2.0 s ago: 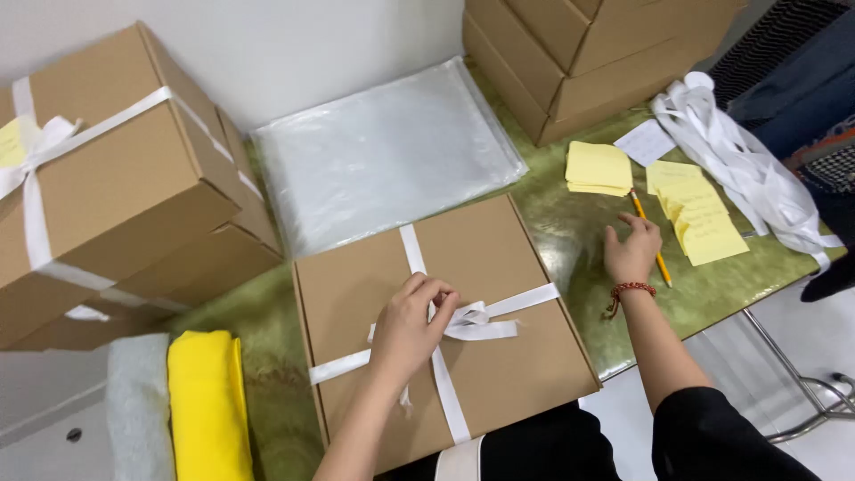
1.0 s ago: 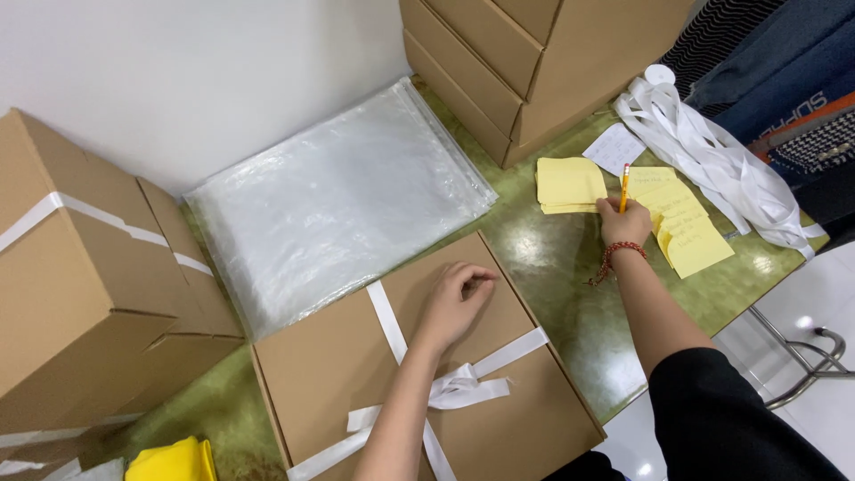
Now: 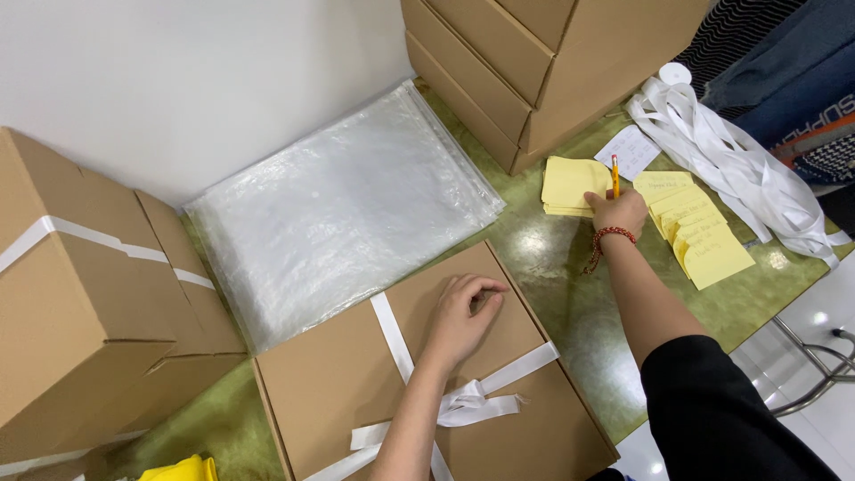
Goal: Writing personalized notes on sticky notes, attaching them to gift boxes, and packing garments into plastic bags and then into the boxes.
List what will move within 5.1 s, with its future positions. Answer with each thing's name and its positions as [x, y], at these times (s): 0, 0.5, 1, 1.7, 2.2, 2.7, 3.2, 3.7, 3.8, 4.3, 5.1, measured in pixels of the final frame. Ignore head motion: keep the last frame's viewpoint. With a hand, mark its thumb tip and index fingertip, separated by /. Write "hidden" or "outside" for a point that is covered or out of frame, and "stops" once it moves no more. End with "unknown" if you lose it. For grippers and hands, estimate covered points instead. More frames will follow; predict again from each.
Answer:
yellow pencil: [616, 203] [619, 204] [615, 229] [631, 222] [607, 207] [604, 214] [602, 195] [593, 220] [603, 247] [511, 270] [479, 313]
yellow sticky note: hidden hidden hidden hidden hidden [574, 180] [570, 182] [563, 178] [540, 206] [473, 311] [435, 330]
left hand: [499, 299]/[505, 291] [498, 297]/[504, 290] [496, 299]/[501, 291] [482, 285]/[478, 268] [483, 291]/[485, 274] [486, 292]/[488, 276] [483, 292]/[487, 277] [484, 292]/[485, 276] [484, 288]/[477, 266] [451, 334]/[420, 288] [425, 359]/[353, 310]
right hand: [585, 197]/[606, 200] [599, 200]/[605, 203] [599, 208]/[606, 212] [612, 200]/[615, 205] [587, 188]/[603, 195] [585, 192]/[589, 194] [585, 176]/[589, 178] [570, 182]/[580, 198] [558, 205]/[574, 223] [486, 297]/[499, 256] [478, 295]/[471, 288]

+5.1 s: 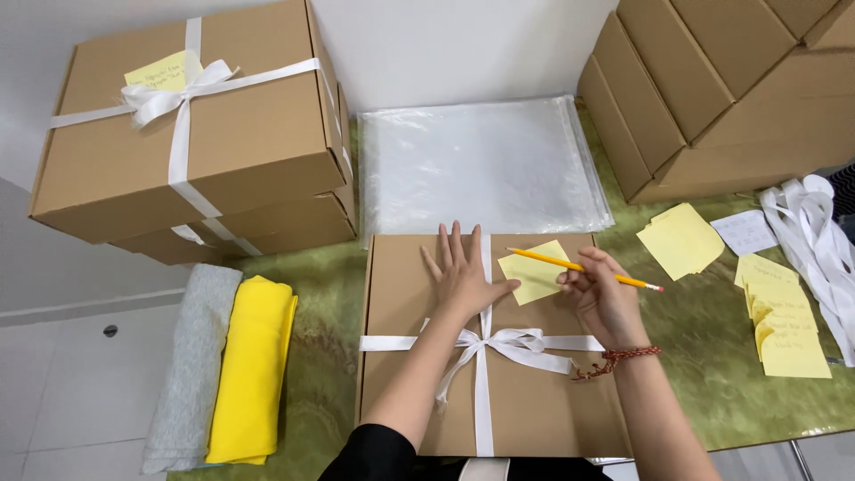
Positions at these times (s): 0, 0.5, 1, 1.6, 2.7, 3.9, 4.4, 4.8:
yellow pencil: [584, 270] [560, 280] [571, 295] [566, 295] [572, 296] [586, 289] [582, 298] [578, 299]
right hand: [585, 260]/[580, 254] [521, 259]/[514, 244] [525, 277]/[521, 271] [521, 275]/[518, 269] [527, 278]/[523, 273] [541, 266]/[538, 260] [533, 276]/[532, 270] [532, 276]/[532, 270]

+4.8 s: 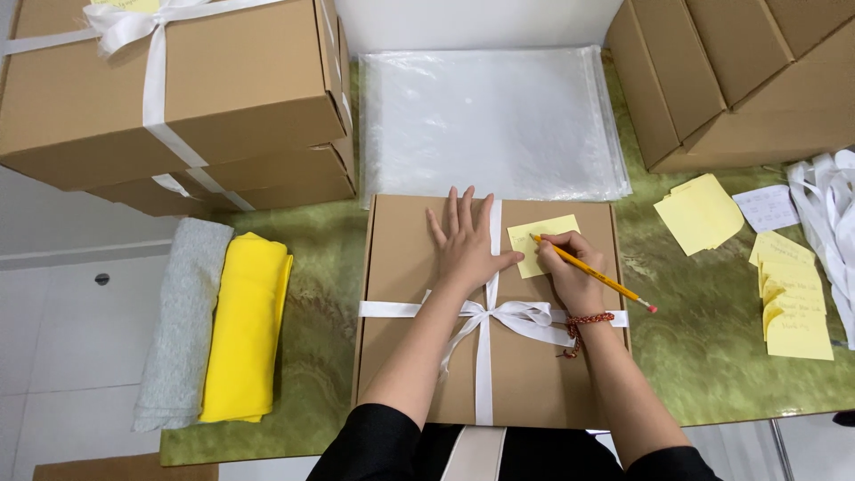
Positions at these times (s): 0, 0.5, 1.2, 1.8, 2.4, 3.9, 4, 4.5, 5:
yellow pencil: [592, 271] [596, 271] [597, 272] [605, 272] [601, 272] [606, 274] stops
right hand: [544, 245]/[544, 239] [549, 244]/[548, 238] [551, 244]/[551, 239] [553, 246]/[553, 241] [557, 245]/[556, 240] [564, 244]/[564, 239] stops

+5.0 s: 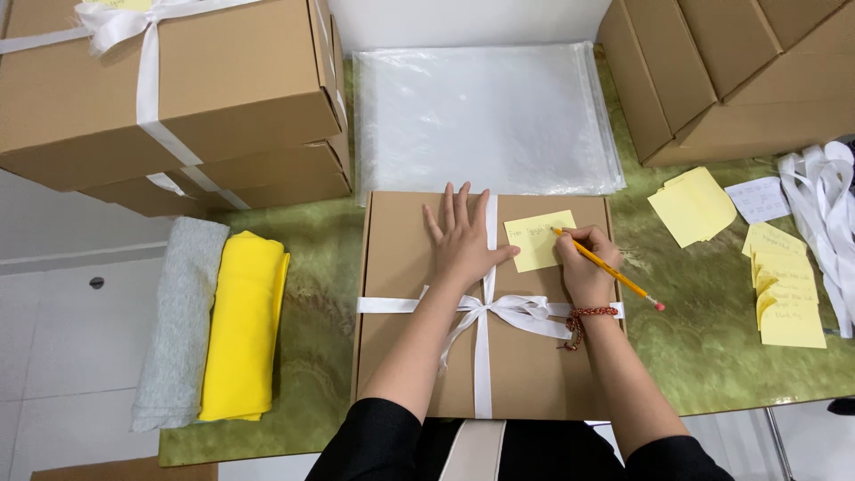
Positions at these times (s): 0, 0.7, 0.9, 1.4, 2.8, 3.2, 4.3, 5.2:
yellow pencil: [607, 267] [617, 265] [608, 267] [609, 266] [616, 267] [617, 267] [584, 272] [575, 275]
right hand: [566, 238]/[566, 234] [574, 237]/[573, 234] [567, 236]/[568, 232] [570, 234]/[572, 232] [581, 234]/[580, 232] [584, 234]/[584, 232] [536, 241]/[535, 235] [528, 249]/[527, 243]

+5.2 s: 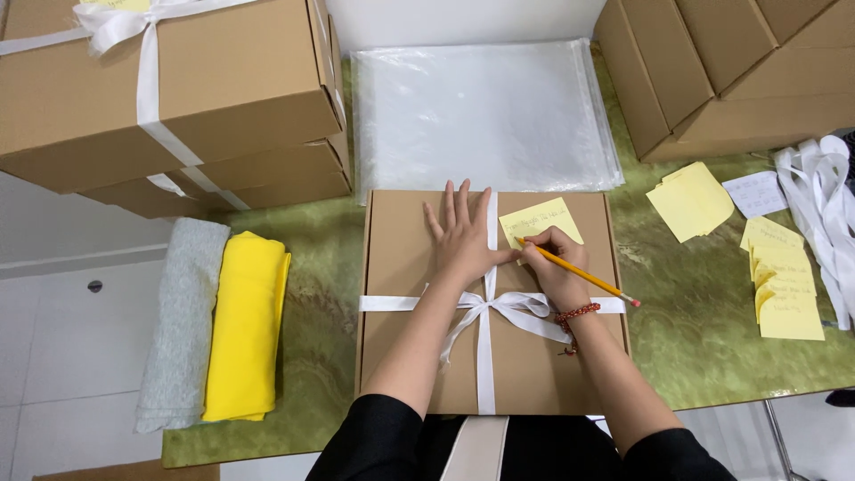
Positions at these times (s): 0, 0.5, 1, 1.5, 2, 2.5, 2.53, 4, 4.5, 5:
yellow pencil: [576, 270] [577, 271] [600, 275] [584, 282] [584, 261] [582, 266] [582, 266] [581, 269] [582, 271] [588, 270]
left hand: [523, 256]/[488, 189] [523, 258]/[487, 190] [521, 255]/[488, 191] [518, 254]/[491, 191] [518, 251]/[492, 192] [520, 249]/[513, 207] stops
right hand: [528, 245]/[527, 239] [531, 244]/[531, 241] [554, 240]/[554, 233] [551, 239]/[550, 229] [533, 234]/[536, 228] [537, 239]/[536, 232] [537, 240]/[536, 233] [538, 241]/[540, 235] [541, 241]/[542, 234] [546, 241]/[547, 235]

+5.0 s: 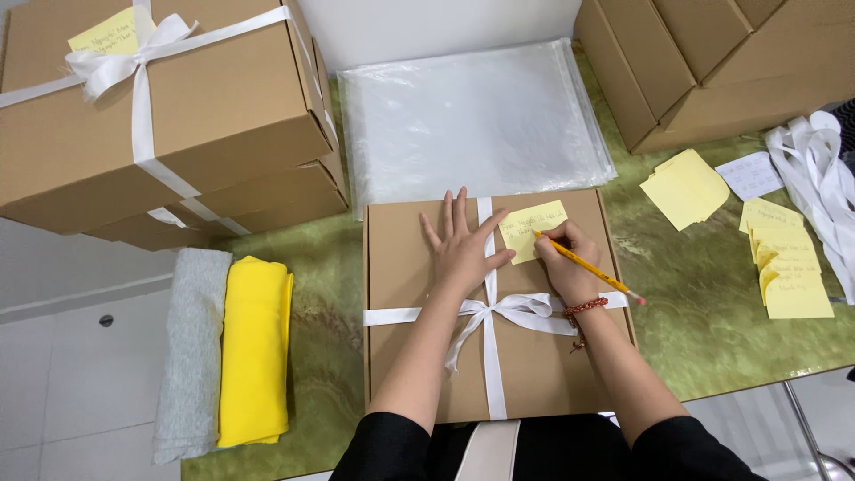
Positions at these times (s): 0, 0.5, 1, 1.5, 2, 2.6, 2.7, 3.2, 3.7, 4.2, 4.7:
yellow pencil: [588, 266] [596, 261] [593, 264] [597, 262] [607, 261] [604, 261] [600, 260] [606, 261] [622, 259] [699, 263] [702, 249]
right hand: [544, 240]/[544, 235] [549, 237]/[550, 232] [552, 236]/[553, 233] [555, 236]/[555, 233] [561, 232]/[563, 228] [562, 233]/[562, 228] [561, 232]/[561, 227] [565, 233]/[567, 228] [575, 228]/[577, 226] [670, 264]/[658, 281] [689, 238]/[701, 234]

